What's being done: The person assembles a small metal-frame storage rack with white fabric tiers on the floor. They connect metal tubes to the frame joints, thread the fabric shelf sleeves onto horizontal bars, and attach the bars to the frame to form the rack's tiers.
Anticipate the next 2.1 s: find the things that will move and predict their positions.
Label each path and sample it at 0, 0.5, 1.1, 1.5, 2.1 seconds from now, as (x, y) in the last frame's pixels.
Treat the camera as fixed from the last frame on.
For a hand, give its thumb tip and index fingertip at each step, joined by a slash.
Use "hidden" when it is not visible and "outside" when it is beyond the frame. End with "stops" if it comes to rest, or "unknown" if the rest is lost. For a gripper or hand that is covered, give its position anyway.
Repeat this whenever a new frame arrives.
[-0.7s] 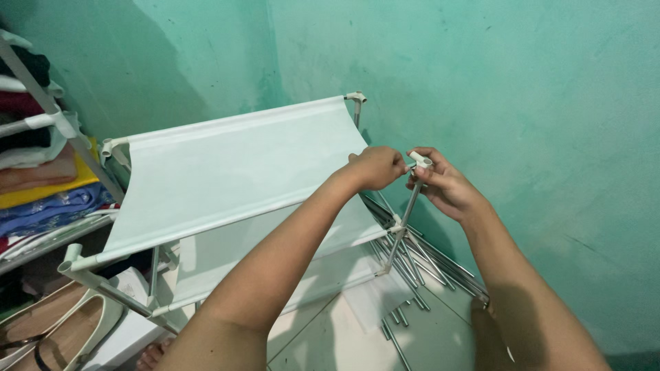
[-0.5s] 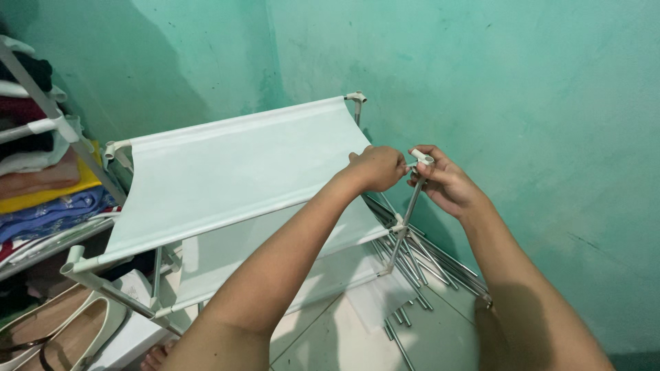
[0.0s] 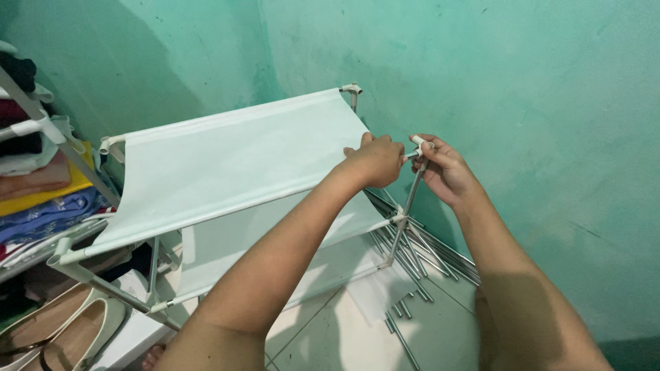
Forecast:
left hand: (403, 159)/(400, 157) (404, 159)/(396, 160) (392, 170)/(396, 167) (400, 168)/(398, 166) (369, 171)/(376, 148)

